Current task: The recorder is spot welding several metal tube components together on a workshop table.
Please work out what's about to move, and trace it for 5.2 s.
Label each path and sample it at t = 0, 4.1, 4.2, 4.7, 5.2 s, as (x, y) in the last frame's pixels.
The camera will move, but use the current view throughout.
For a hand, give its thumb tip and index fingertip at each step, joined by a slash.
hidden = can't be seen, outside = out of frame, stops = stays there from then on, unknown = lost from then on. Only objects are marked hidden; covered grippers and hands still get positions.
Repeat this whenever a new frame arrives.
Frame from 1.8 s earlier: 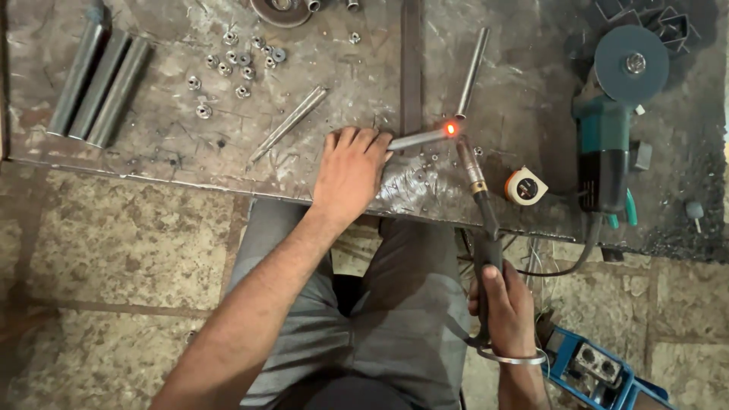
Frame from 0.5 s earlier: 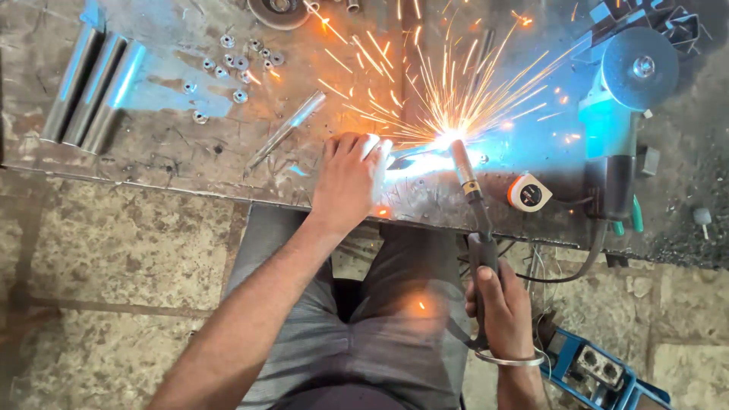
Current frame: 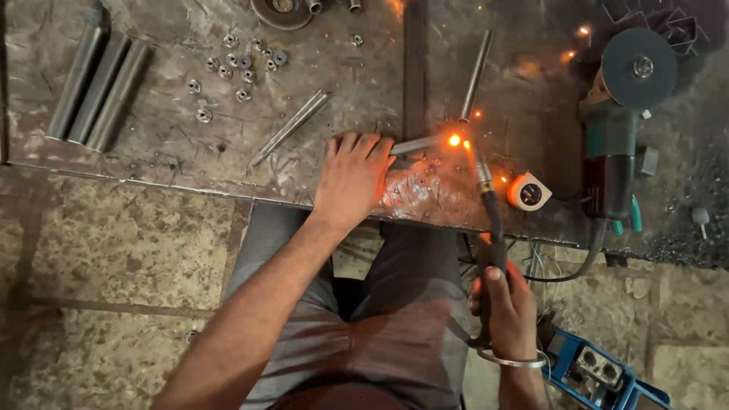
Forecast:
short steel tube: (415, 145) outside outside outside hidden
short steel tube: (118, 97) (270, 196) (236, 202) (223, 197) (227, 177)
left hand: (394, 165)/(388, 142) (298, 188)/(276, 173) (289, 194)/(268, 178) (268, 186)/(252, 172) (268, 169)/(253, 161)

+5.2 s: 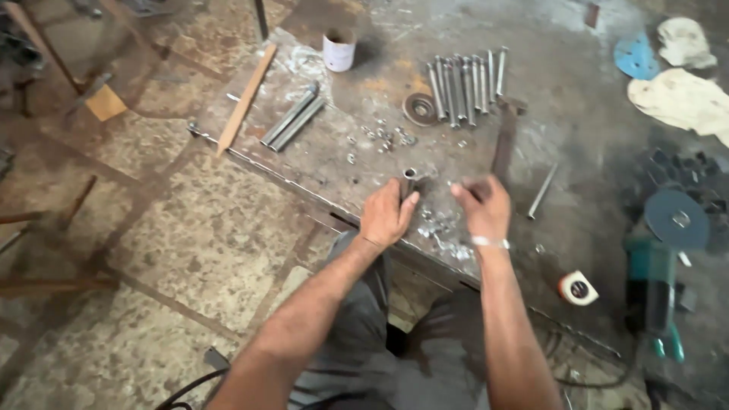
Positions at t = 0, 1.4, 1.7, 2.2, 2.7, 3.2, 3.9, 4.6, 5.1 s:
short steel tube: (408, 186) (478, 228) (477, 226) (477, 225) (478, 224) (477, 223) (478, 222) (476, 216) (484, 214)
small round metal nut cap: (451, 184) (497, 221) (495, 218) (495, 217) (495, 217) (495, 214) (497, 213) stops
left hand: (416, 196)/(402, 193) (474, 244)/(462, 228) (476, 243)/(463, 227) (476, 243)/(464, 226) (475, 242)/(464, 226) (475, 240)/(465, 224) (476, 239)/(466, 223) (473, 221)/(470, 204) (490, 203)/(486, 206)
right hand: (452, 191)/(462, 190) (493, 229)/(500, 212) (489, 229)/(494, 210) (488, 225)/(496, 205) (489, 225)/(493, 209) (490, 225)/(498, 200) stops

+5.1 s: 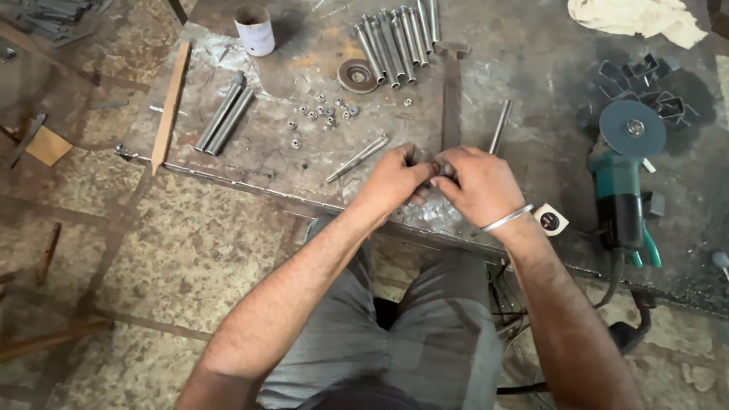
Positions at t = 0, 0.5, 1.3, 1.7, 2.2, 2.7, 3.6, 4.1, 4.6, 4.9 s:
MIG welding torch: (628, 335) (628, 335) (628, 335) (628, 335) (628, 335) (628, 335) (575, 310) (538, 293) (501, 271) (497, 271)
right hand: (435, 181)/(439, 164) (437, 181)/(445, 164) (437, 177)/(447, 164) (437, 179)/(449, 166) (439, 187)/(453, 171) (622, 355)/(648, 357) unknown

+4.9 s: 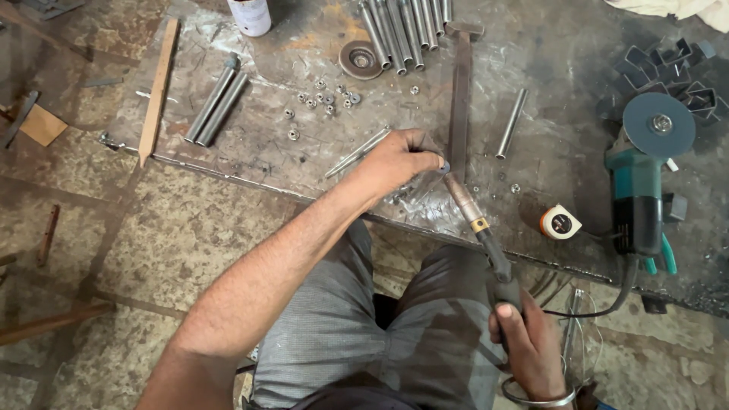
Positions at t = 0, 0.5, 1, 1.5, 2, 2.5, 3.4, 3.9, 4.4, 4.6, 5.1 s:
MIG welding torch: (502, 274) (501, 273) (510, 270) (501, 268) (504, 269) (562, 290) (578, 337) (532, 266) (507, 229) (504, 225) (495, 215)
short steel tube: (431, 178) (431, 177) (431, 178) (430, 178) (430, 181) (431, 185) (460, 184) (453, 192) stops
small round metal nut cap: (444, 167) (444, 167) (445, 167) (442, 166) (444, 166) (446, 167) (491, 183) (481, 191) (478, 190) stops
left hand: (439, 163)/(438, 162) (438, 163)/(437, 163) (436, 160)/(437, 161) (437, 162)/(435, 163) (439, 161)/(438, 165) (432, 162)/(425, 172) (449, 195)/(440, 184) (437, 202)/(434, 185) (433, 206)/(432, 188) stops
right hand: (504, 300)/(494, 299) (502, 298)/(495, 291) (515, 302)/(501, 309) (504, 296)/(495, 296) (502, 301)/(494, 273) (551, 316)/(536, 313) (562, 360)/(537, 364) (545, 328)/(531, 326) (515, 313)/(509, 324) (513, 311)/(506, 321) (508, 305)/(503, 317)

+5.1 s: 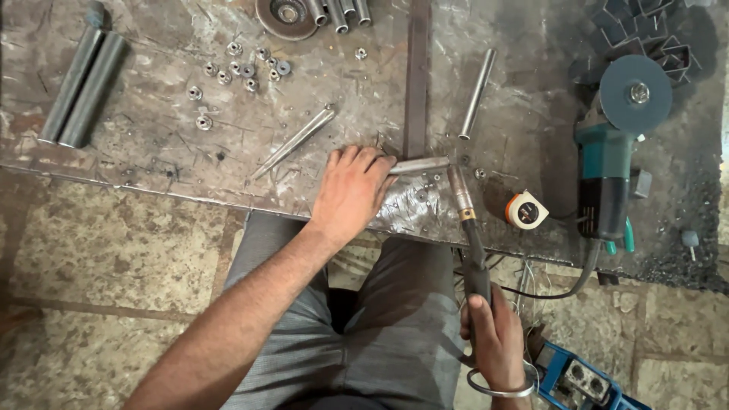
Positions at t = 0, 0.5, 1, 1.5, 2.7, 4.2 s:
left hand: (392, 181)/(391, 158) (391, 180)/(388, 158) (378, 186)/(389, 162) (371, 189)/(384, 162) (392, 175)/(387, 152) (378, 180)/(386, 157)

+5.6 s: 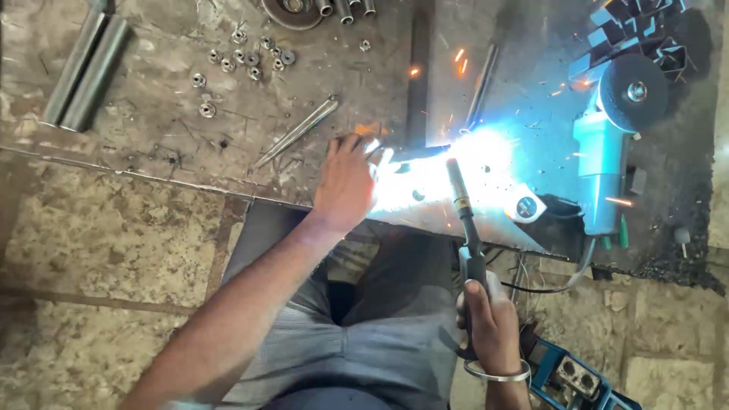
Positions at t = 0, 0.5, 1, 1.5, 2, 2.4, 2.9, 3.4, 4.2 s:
MIG welding torch: (472, 251) (470, 250) (484, 252) (484, 254) (485, 257) (486, 254) (484, 250) (478, 245) (479, 246)
left hand: (380, 170)/(388, 148) (380, 172)/(390, 146) (396, 167)/(390, 148) (396, 164)/(394, 144) (394, 163)/(394, 135) (394, 165)/(392, 143) (395, 167)/(394, 143) (394, 168)/(395, 144) (386, 166)/(390, 150)
right hand: (473, 280)/(464, 286) (470, 278)/(461, 286) (481, 280)/(475, 261) (481, 284)/(470, 285) (484, 286)/(472, 290) (487, 285)/(475, 292) (484, 281)/(474, 288) (478, 276)/(468, 283) (477, 277)/(470, 287)

